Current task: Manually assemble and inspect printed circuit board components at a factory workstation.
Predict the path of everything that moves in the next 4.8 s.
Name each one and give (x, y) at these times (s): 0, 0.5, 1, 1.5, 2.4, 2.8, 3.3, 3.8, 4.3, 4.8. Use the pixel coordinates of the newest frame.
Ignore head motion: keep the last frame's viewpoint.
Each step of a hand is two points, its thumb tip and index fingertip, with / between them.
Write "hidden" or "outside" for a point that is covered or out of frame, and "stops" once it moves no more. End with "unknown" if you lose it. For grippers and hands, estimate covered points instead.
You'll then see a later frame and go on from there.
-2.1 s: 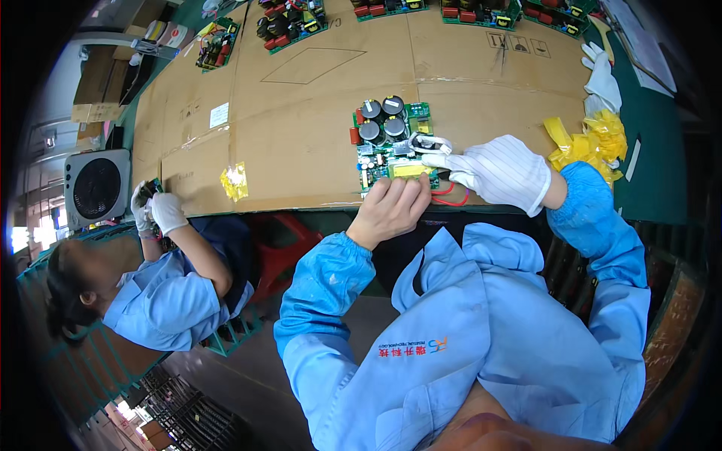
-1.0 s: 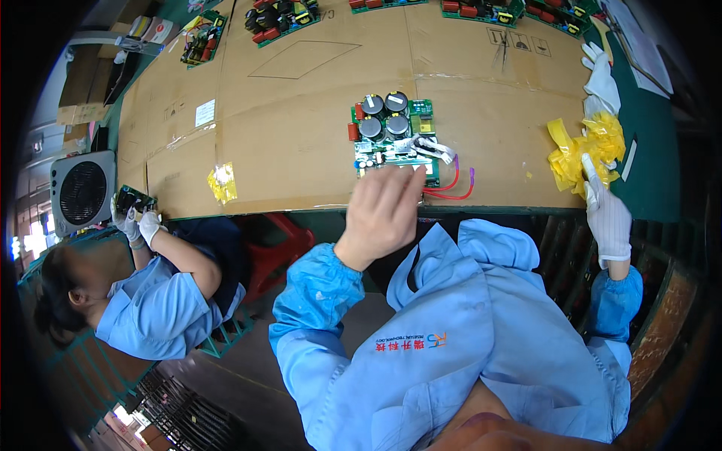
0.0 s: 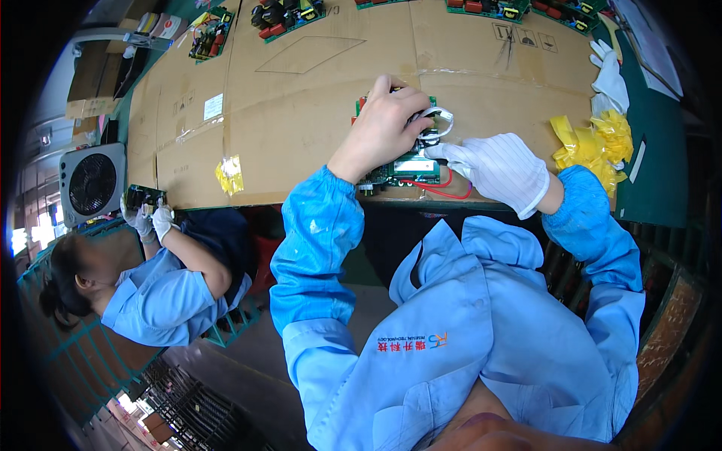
green circuit board with black capacitors and red wires: (398, 149) (398, 148) (395, 137) (395, 143) (394, 147) (395, 147) (395, 147) (394, 145) (398, 161) (398, 186)
small dark metal blade: hidden hidden hidden (451, 107) (445, 141) hidden hidden hidden hidden (544, 140)
small piece of yellow tape: (428, 123) (428, 123) (428, 123) (428, 123) (428, 123) (426, 127) (426, 127) (412, 108) hidden hidden
left hand: (428, 124)/(429, 106) (429, 123)/(429, 109) (429, 161)/(430, 139) (463, 194)/(436, 167) (438, 186)/(428, 183) (440, 182)/(428, 184) (445, 183)/(430, 186) (441, 180)/(430, 182) (432, 221)/(421, 213) (424, 236)/(434, 225)
right hand: (463, 167)/(437, 153) (464, 163)/(433, 151) (598, 173)/(594, 148) (448, 130)/(449, 89) (452, 153)/(442, 131) (454, 155)/(440, 132) (456, 158)/(443, 134) (456, 126)/(431, 105) (601, 184)/(602, 162) (548, 148)/(548, 118)

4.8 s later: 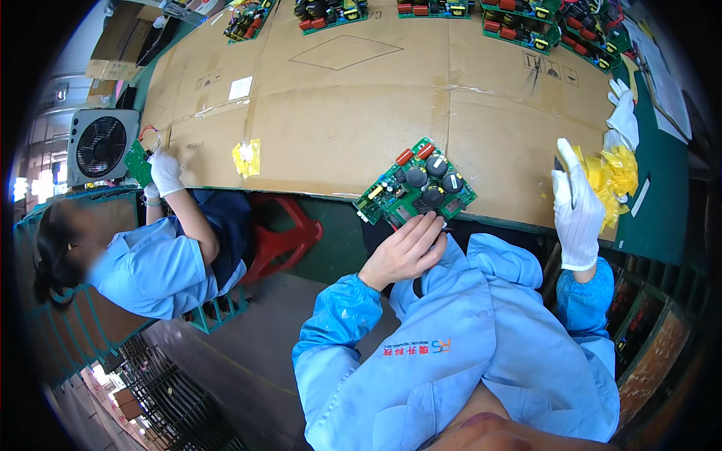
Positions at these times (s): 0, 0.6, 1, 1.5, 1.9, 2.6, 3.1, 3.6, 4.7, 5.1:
green circuit board with black capacitors and red wires: (416, 192) (426, 159) (359, 128) (222, 103) stops
green circuit board with black capacitors and red wires: (332, 12) (332, 12) (332, 12) (332, 12) (342, 6) (374, 145) (406, 162) (407, 138) stops
green circuit board with black capacitors and white cable loop: hidden outside outside outside outside (361, 75) (476, 155) stops
small dark metal blade: (558, 166) (547, 171) (519, 176) (498, 181) (502, 183) (503, 174) (514, 157) (524, 140) hidden hidden
strip of yellow tape: hidden hidden hidden hidden hidden (377, 70) (485, 176) (479, 178) stops
left hand: (433, 244)/(444, 234) (410, 185)/(414, 145) (303, 127)/(308, 101) (249, 96)/(243, 85) (332, 9)/outside (357, 145)/(350, 130) (389, 138)/(402, 118) (493, 133)/(484, 106) (486, 111)/(487, 109) (485, 104)/(489, 99)
right hand: (560, 173)/(564, 146) (546, 179)/(554, 150) (521, 184)/(527, 156) (501, 191)/(508, 160) (503, 192)/(511, 163) (503, 186)/(508, 157) (543, 164)/(534, 148) (529, 152)/(532, 140) (518, 157)/(501, 136) (610, 195)/(611, 170)

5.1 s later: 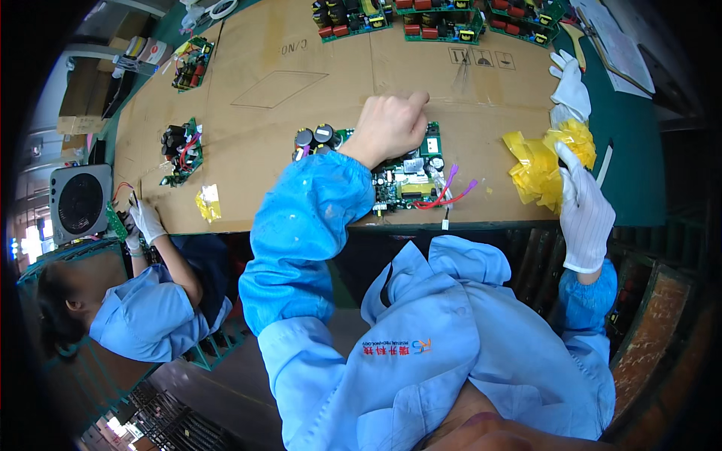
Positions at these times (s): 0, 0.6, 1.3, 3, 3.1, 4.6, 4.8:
strip of yellow tape: (416, 188) (416, 188) (416, 188) (418, 189) (418, 190) (462, 154) (562, 169)
left hand: (413, 112)/(418, 105) (433, 225)/(429, 188) (417, 236)/(422, 224) (427, 221)/(432, 207) (427, 221)/(433, 207) (432, 217)/(437, 205) (432, 218)/(438, 205)
right hand: (560, 174)/(555, 148) (462, 212)/(471, 222) (480, 165)/(460, 154) (465, 205)/(446, 184) (465, 206)/(446, 184) (516, 182)/(494, 156) (568, 196)/(565, 175)

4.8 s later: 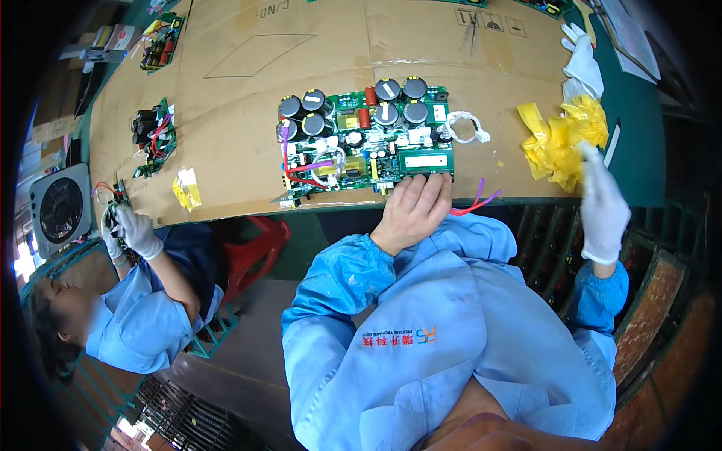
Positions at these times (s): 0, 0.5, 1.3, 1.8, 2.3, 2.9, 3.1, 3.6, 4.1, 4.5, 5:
green circuit board with black capacitors and red wires: (325, 143) (325, 143) (325, 143) (325, 143) (325, 143) (325, 143) (324, 145) (323, 141) (310, 92) (314, 94) (303, 114)
green circuit board with black capacitors and white cable loop: (411, 133) (411, 133) (411, 133) (411, 133) (411, 133) (411, 133) (411, 133) (409, 123) (401, 70) (394, 60) (352, 27)
small dark metal blade: hidden hidden hidden hidden hidden hidden hidden (365, 185) (357, 49) (390, 38) hidden
left hand: (436, 192)/(445, 178) (432, 194)/(445, 174) (440, 187)/(446, 175) (439, 187)/(447, 173) (436, 190)/(447, 172) (303, 161)/(286, 129) (314, 143)/(300, 113) (312, 164)/(300, 164) (363, 124)/(323, 73) (345, 67)/(321, 60) (277, 43)/(303, 66)
right hand: (581, 174)/(578, 152) (470, 162)/(475, 144) (465, 163)/(466, 143) (473, 164)/(451, 141) (503, 149)/(483, 125) (564, 156)/(559, 121) (521, 157)/(518, 125) (392, 186)/(384, 173) (393, 48)/(375, 25) (407, 49)/(378, 18) (386, 7)/outside

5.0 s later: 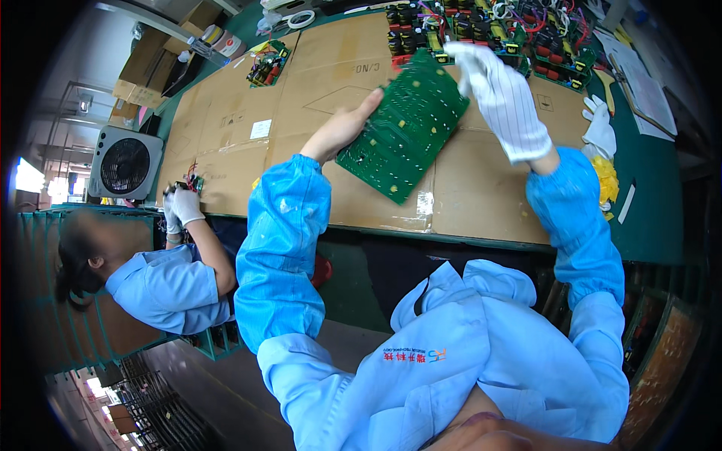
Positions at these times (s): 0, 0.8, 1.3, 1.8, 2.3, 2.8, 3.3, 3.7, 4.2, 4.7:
green circuit board with black capacitors and red wires: (381, 156) (415, 179) (421, 178) (427, 183) (424, 182) (426, 183) (423, 182) (423, 183) stops
green circuit board with black capacitors and white cable loop: (428, 96) (413, 110) (417, 108) stops
left hand: (376, 95)/(388, 118) (357, 143)/(386, 153) (360, 144)/(390, 151) (367, 143)/(397, 154) (366, 142)/(395, 154) (368, 145)/(394, 156) (370, 147)/(394, 155) (372, 153)/(392, 153) (370, 154)/(391, 157) (373, 150)/(397, 161)
right hand: (451, 84)/(446, 55) (452, 217)/(434, 196) (448, 202)/(434, 187) (407, 185)/(390, 171) (401, 180)/(387, 170) (415, 153)/(404, 141) (416, 131)/(402, 125) (445, 139)/(436, 128) (436, 114)/(426, 107) (404, 115)/(396, 106)

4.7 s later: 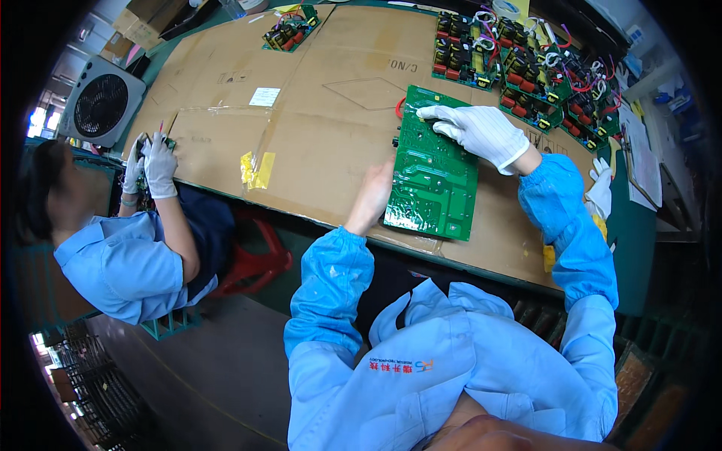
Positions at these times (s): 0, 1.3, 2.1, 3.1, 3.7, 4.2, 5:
green circuit board with black capacitors and red wires: (432, 198) (435, 200) (417, 194) (437, 209) (415, 186) (437, 208) (428, 207)
green circuit board with black capacitors and white cable loop: (439, 126) (441, 125) (438, 124) (492, 188) (476, 159) (519, 161) (513, 257)
left hand: (390, 153)/(410, 171) (393, 152)/(413, 175) (372, 143)/(399, 156) (449, 224)/(443, 199) (449, 154)/(417, 170) (469, 232)/(451, 214) (486, 263)/(509, 242)
right hand: (439, 128)/(429, 116) (445, 106)/(438, 96) (574, 253)/(574, 235) (489, 208)/(473, 179) (463, 152)/(469, 110) (542, 137)/(549, 117) (496, 305)/(502, 287)

